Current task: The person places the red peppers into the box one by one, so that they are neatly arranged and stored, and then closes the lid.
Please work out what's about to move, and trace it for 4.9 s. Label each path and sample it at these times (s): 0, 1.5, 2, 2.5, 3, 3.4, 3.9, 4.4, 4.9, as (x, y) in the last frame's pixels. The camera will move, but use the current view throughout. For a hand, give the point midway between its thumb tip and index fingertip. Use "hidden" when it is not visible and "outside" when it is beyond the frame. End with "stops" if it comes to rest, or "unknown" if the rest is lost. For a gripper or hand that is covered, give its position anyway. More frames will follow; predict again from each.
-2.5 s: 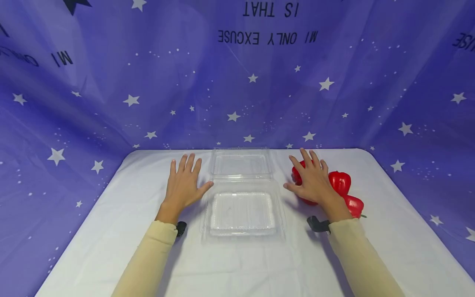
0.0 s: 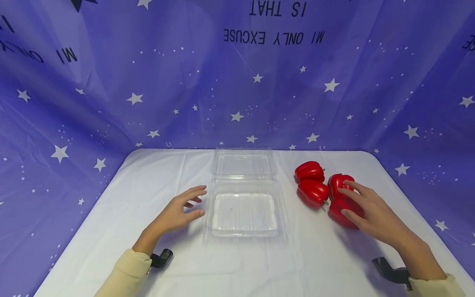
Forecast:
right hand: (340, 204) (316, 196) (311, 195) (314, 195) (315, 200) (308, 203) (306, 203) (311, 202) (318, 204)

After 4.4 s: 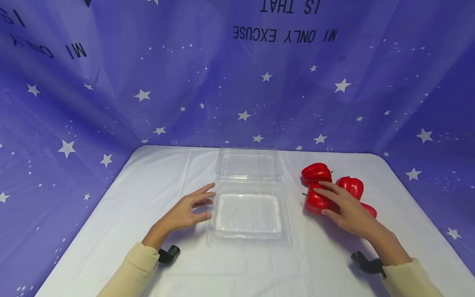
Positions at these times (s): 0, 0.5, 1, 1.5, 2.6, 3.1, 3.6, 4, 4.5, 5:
red bell pepper: (320, 199) (328, 201) (324, 201) (307, 205) (248, 206) (244, 203) (241, 202) (239, 202) (238, 198) (235, 197)
right hand: (318, 204) (326, 207) (322, 209) (306, 213) (245, 211) (241, 207) (238, 207) (239, 206) (239, 203) (235, 202)

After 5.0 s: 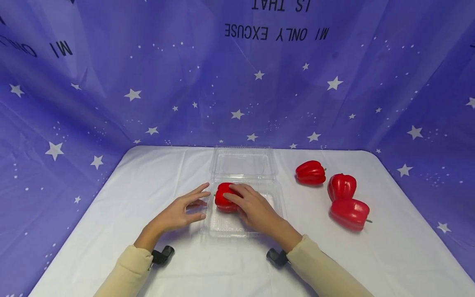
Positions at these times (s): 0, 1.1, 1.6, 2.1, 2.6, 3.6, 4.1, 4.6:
right hand: (230, 202) (228, 199) (230, 197) (252, 206) (318, 213) (362, 213) (361, 212) (356, 208)

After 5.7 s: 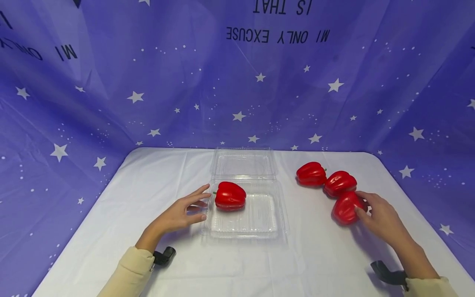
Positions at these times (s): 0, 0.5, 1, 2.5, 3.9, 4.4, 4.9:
red bell pepper: (350, 208) (349, 206) (350, 206) (332, 217) (321, 215) (294, 219) (275, 217)
right hand: (357, 204) (356, 201) (351, 203) (330, 217) (320, 220) (296, 223) (274, 223)

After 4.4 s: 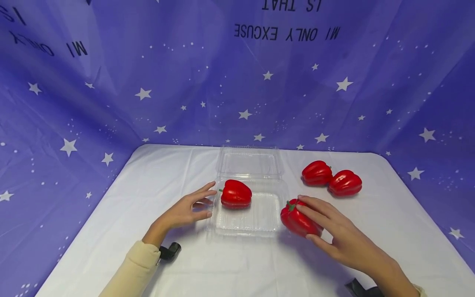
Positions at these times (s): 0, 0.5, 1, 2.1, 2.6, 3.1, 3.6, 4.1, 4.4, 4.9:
red bell pepper: (301, 219) (281, 216) (252, 216) (234, 216) stops
right hand: (302, 223) (280, 222) (249, 225) (233, 217) (231, 220) (229, 222) (228, 220) (234, 218) (262, 213) (324, 188)

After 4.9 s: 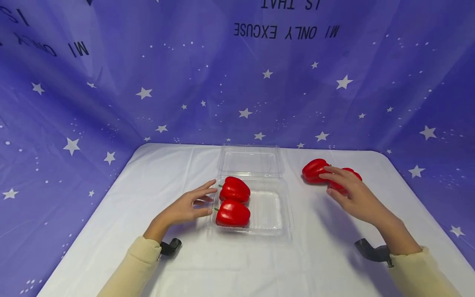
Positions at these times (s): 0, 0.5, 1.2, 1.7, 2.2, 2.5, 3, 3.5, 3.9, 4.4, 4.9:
red bell pepper: (345, 181) (345, 182) (342, 181) (342, 182) (343, 188) (342, 195) (344, 203) stops
right hand: (324, 186) (351, 177) (343, 179) (346, 179) (341, 184) (341, 192) (344, 203) stops

